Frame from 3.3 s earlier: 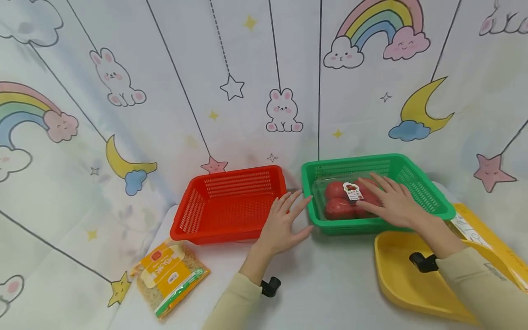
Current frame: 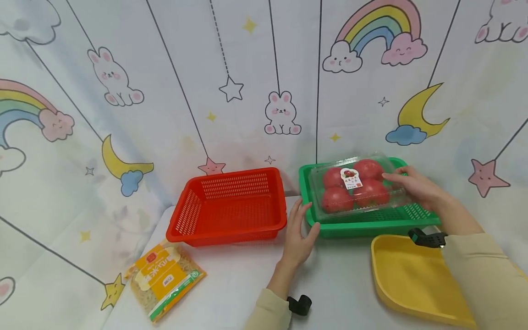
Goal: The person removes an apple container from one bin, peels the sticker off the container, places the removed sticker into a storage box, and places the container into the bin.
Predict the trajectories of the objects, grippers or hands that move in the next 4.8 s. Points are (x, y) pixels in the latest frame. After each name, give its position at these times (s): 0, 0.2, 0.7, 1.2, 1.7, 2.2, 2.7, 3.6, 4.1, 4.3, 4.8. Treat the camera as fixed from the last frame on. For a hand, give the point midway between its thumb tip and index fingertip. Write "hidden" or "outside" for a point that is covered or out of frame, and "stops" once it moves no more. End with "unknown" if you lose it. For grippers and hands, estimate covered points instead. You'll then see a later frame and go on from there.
clear plastic container of red fruit: (356, 186) (352, 181) (332, 192) (309, 220) (297, 249) (296, 276) stops
white fruit label sticker: (351, 179) (348, 173) (330, 182) (309, 211) (296, 241) (295, 267) stops
left hand: (317, 214) (314, 210) (287, 214) (260, 226) (247, 244) (247, 267) (253, 267) (254, 267) unknown
right hand: (391, 175) (388, 173) (374, 183) (356, 210) (340, 238) (339, 265) (336, 265) (336, 266) (336, 262) (338, 260) (330, 232)

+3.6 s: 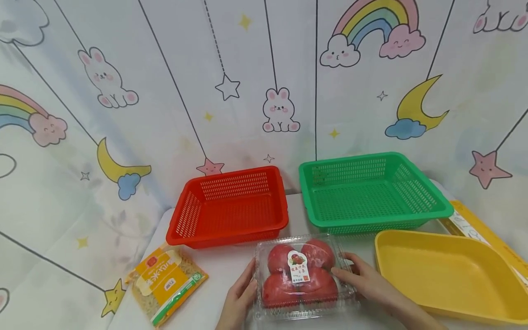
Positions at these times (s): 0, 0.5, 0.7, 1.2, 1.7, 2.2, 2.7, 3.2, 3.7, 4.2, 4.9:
white fruit label sticker: (299, 267) (299, 263) (298, 263) (299, 263) (299, 263) (299, 263) (299, 263) (298, 264) (299, 264) (298, 264) (304, 254)
right hand: (340, 264) (340, 260) (341, 257) (333, 230) (296, 242) (292, 251) (292, 252) (294, 255) (295, 253) (296, 253) (306, 239)

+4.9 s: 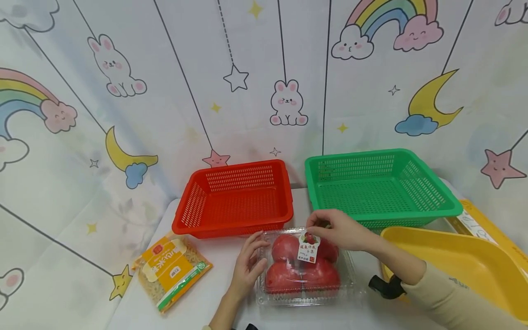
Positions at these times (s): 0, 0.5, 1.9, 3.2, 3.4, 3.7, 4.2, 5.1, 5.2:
white fruit label sticker: (309, 248) (341, 239) (416, 266) stops
right hand: (310, 233) (345, 225) unknown

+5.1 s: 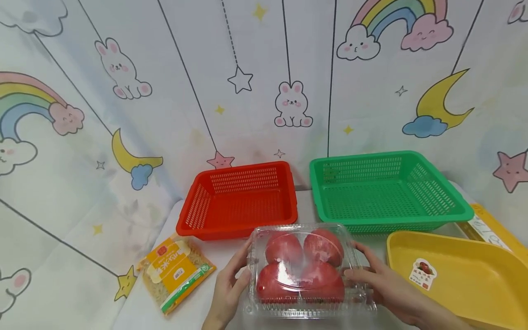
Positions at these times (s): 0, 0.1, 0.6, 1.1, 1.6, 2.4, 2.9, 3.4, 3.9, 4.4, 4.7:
clear plastic container of red fruit: (303, 270) (300, 263) (291, 238) (284, 212) (275, 195) (251, 185) (241, 190) (233, 197) (234, 204) (229, 206) (230, 206)
left hand: (252, 253) (250, 249) (243, 230) (235, 220) (215, 218) (191, 222) (188, 227) stops
right hand: (352, 257) (351, 252) (339, 226) (330, 202) (317, 185) (285, 176) (271, 180) (261, 188) (261, 201) (258, 204) (258, 204)

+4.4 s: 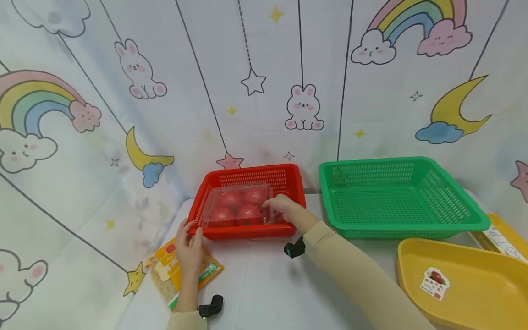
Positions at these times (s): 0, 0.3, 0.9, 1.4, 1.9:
right hand: (267, 206) (267, 206) (268, 201) (276, 188) (293, 188)

